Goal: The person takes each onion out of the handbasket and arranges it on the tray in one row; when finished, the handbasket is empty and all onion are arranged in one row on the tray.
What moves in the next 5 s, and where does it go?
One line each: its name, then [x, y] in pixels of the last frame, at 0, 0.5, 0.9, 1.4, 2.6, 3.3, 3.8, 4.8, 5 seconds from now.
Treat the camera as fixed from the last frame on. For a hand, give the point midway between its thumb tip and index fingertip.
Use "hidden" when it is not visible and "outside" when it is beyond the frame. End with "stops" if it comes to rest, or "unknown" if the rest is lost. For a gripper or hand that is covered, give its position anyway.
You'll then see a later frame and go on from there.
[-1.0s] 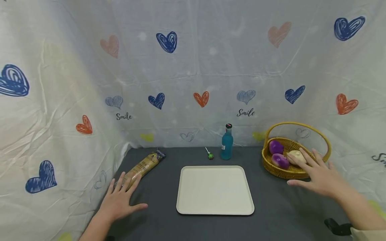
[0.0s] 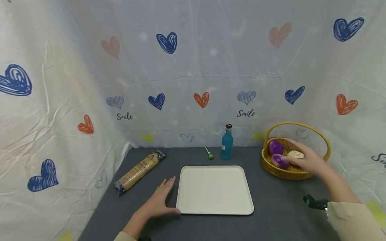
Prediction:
dark purple onion: [276, 148] [276, 148] [276, 148] [276, 148] [276, 148] [279, 145] [279, 144] [272, 153] [269, 155]
left hand: [176, 194] [180, 199] stops
right hand: [284, 148] [279, 137] [283, 134] [278, 134] [270, 148] [274, 141] [276, 140] [269, 150] [266, 153]

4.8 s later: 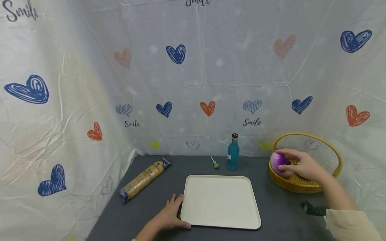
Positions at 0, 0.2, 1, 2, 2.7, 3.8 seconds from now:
dark purple onion: [280, 163] [277, 165] [254, 174] [234, 178] [224, 180] [205, 186]
right hand: [276, 160] [273, 163] [251, 173] [230, 178] [219, 179] [200, 185]

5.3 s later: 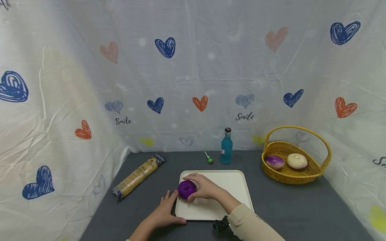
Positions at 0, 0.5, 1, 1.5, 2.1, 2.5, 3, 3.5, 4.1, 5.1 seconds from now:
purple and white onion: [274, 162] [274, 162] [274, 162] [274, 162] [274, 162] [274, 162] [274, 162] [282, 166] [282, 165] [280, 159]
right hand: [184, 189] [191, 182] [203, 169] [219, 158] [242, 149] [260, 145] [270, 149] [273, 157] [273, 162] [271, 156]

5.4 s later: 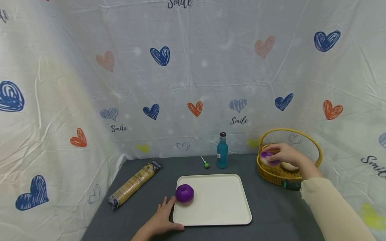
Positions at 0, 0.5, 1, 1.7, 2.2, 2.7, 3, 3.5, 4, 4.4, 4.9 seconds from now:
purple and white onion: [270, 158] [256, 161] [241, 169] [226, 177] [216, 180] [211, 184] [210, 189] stops
right hand: [262, 156] [252, 161] [236, 171] [222, 178] [212, 182] [206, 185] [205, 190] [204, 190] [205, 190] [208, 186] [218, 174]

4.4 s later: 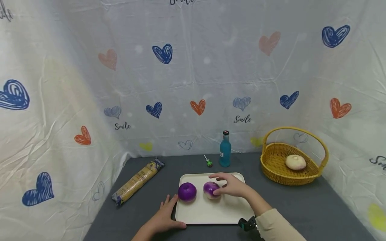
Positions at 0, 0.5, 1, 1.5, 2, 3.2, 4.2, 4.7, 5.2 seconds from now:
white onion: [296, 162] [296, 162] [296, 162] [296, 162] [296, 162] [296, 162] [290, 165] [289, 159] [280, 155]
right hand: [210, 185] [221, 173] [239, 163] [255, 155] [268, 149] [281, 153] [285, 163] [284, 158] [275, 153]

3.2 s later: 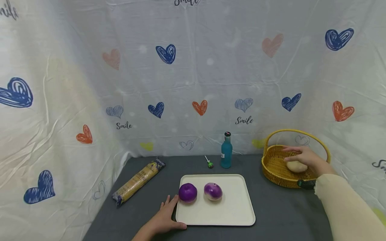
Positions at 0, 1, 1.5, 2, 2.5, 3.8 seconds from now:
white onion: [297, 165] [291, 167] [291, 161] [282, 157] [271, 161] [241, 189]
right hand: [282, 155] [287, 164] [285, 160] [277, 155] [267, 160] [233, 189]

